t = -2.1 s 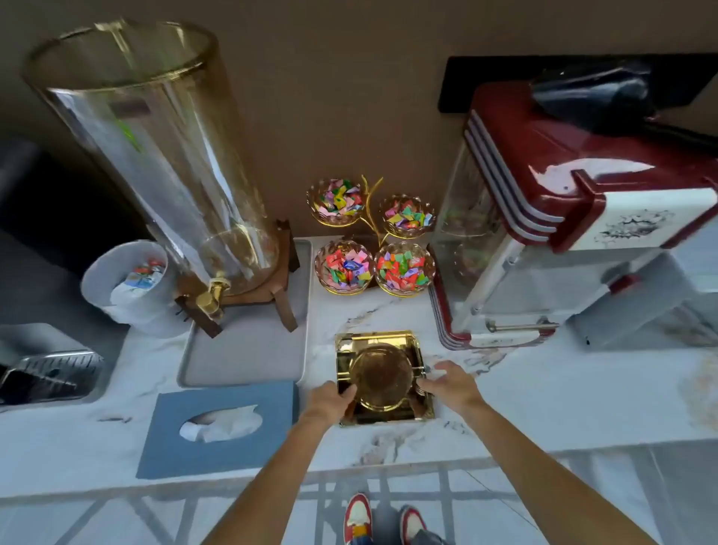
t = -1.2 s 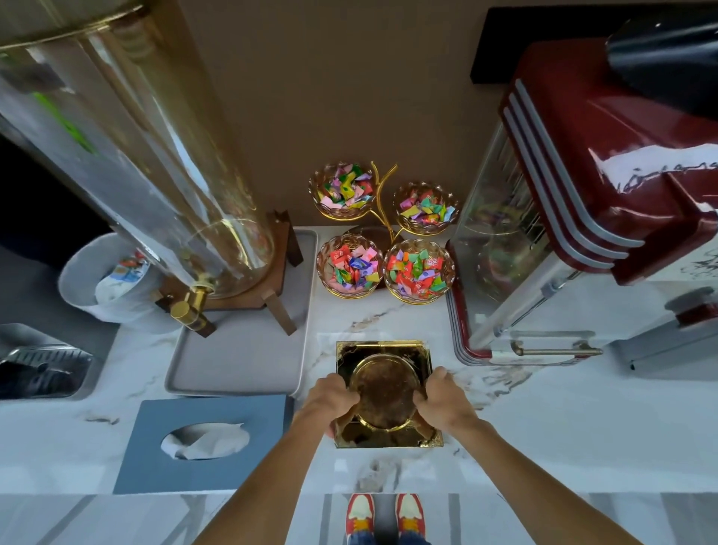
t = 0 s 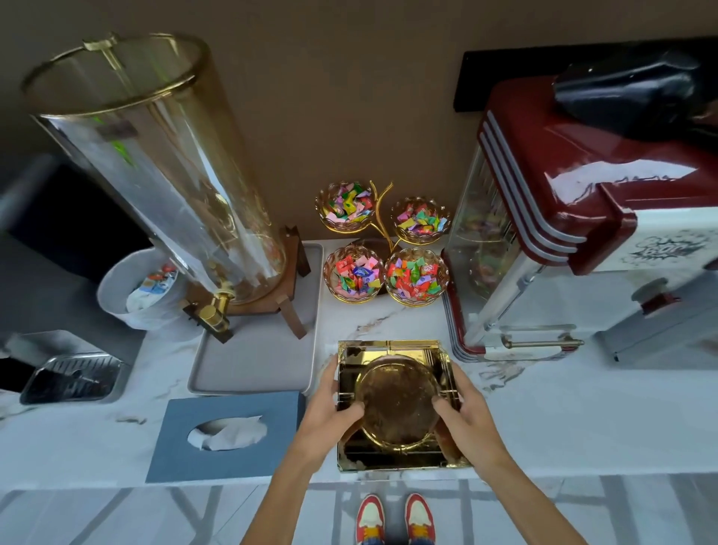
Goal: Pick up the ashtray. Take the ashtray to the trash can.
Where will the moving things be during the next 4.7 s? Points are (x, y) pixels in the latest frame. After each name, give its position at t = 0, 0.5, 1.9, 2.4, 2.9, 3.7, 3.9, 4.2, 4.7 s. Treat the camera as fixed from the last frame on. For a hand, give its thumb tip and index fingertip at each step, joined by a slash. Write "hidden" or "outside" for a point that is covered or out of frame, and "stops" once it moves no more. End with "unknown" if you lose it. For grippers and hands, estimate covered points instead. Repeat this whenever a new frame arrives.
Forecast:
square gold glass ashtray: (398, 405) (402, 397) outside hidden hidden hidden hidden hidden hidden
left hand: (373, 402)/(342, 350) (358, 383)/(334, 332) outside unknown
right hand: (432, 396)/(443, 357) (445, 373)/(462, 333) unknown

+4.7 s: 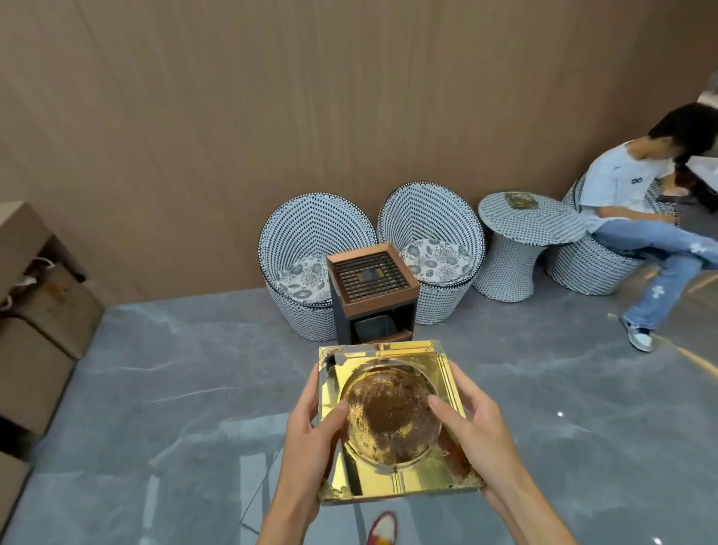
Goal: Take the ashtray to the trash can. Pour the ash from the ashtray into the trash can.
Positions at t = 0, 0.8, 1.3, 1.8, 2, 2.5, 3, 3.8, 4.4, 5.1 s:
square gold glass ashtray: (393, 418) (394, 302) (400, 317) (399, 332) (396, 333) (394, 332) (394, 328) (392, 329) (394, 337) (399, 340)
left hand: (346, 400)/(320, 357) (370, 306)/(354, 290) (381, 323)/(363, 313) (380, 330)/(371, 324) (377, 331)/(373, 323) (375, 329)/(367, 331) (375, 326)/(369, 325) (374, 324)/(365, 328) (376, 331)/(368, 336) (380, 335)/(368, 335)
right hand: (428, 401)/(431, 360) (409, 290)/(413, 273) (408, 303)/(410, 296) (406, 320)/(408, 318) (403, 321)/(406, 319) (400, 318)/(402, 320) (401, 318)/(403, 318) (401, 320)/(400, 319) (405, 329)/(405, 329) (409, 332)/(410, 324)

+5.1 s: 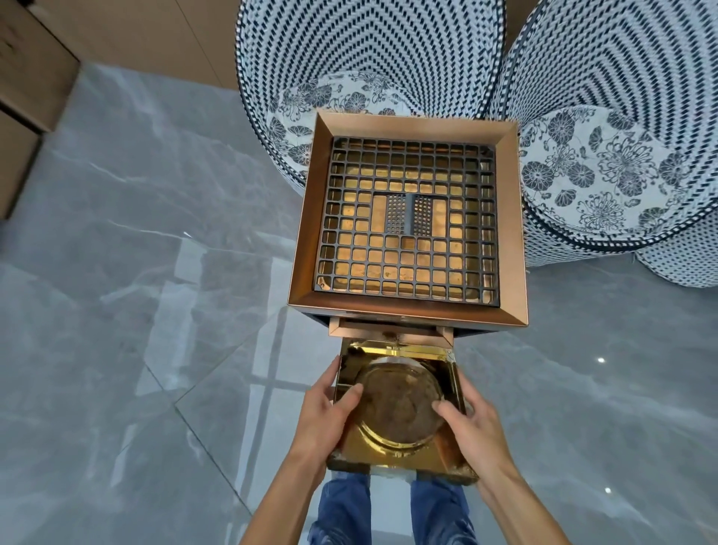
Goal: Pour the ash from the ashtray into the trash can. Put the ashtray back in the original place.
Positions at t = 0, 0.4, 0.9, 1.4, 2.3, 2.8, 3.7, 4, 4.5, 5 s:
square gold glass ashtray: (401, 408) (396, 443) (451, 476) hidden hidden hidden hidden hidden hidden hidden
left hand: (361, 384)/(343, 354) (342, 429)/(316, 377) (327, 447)/(278, 331) unknown
right hand: (435, 397)/(450, 364) (438, 444)/(465, 383) (565, 471)/(607, 335) unknown

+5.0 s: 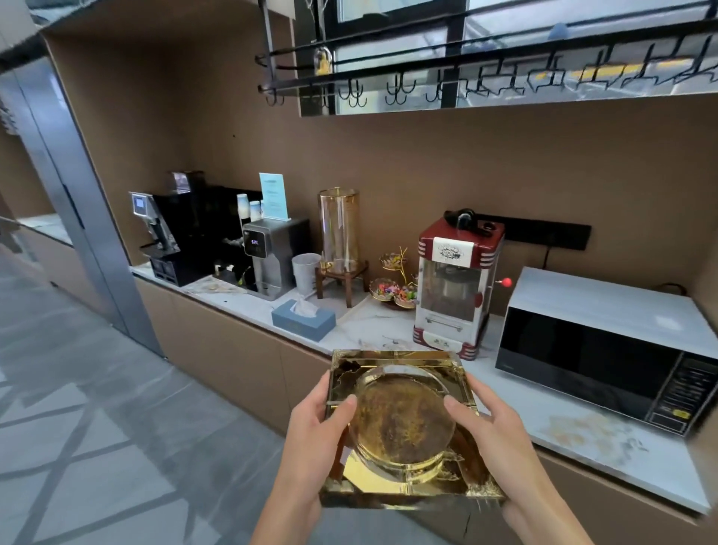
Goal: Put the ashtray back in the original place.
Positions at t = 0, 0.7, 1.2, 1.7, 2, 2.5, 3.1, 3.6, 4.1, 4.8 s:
square gold glass ashtray: (404, 425) (364, 306) (375, 276) (372, 277) (371, 285) (372, 310) (371, 324) stops
left hand: (353, 400)/(361, 373) (340, 291)/(331, 276) (356, 264)/(348, 257) (356, 267)/(353, 258) (356, 276)/(355, 268) (360, 304)/(357, 296) (359, 320)/(358, 319) (362, 321)/(358, 317) (363, 321)/(360, 317) (364, 323)/(362, 321)
right hand: (445, 391)/(462, 361) (385, 294)/(398, 284) (393, 267)/(404, 261) (387, 269)/(404, 267) (386, 281)/(397, 282) (386, 310)/(389, 315) (384, 323)/(382, 322) (385, 326)/(383, 329) (389, 329)/(390, 332) (389, 329)/(391, 328)

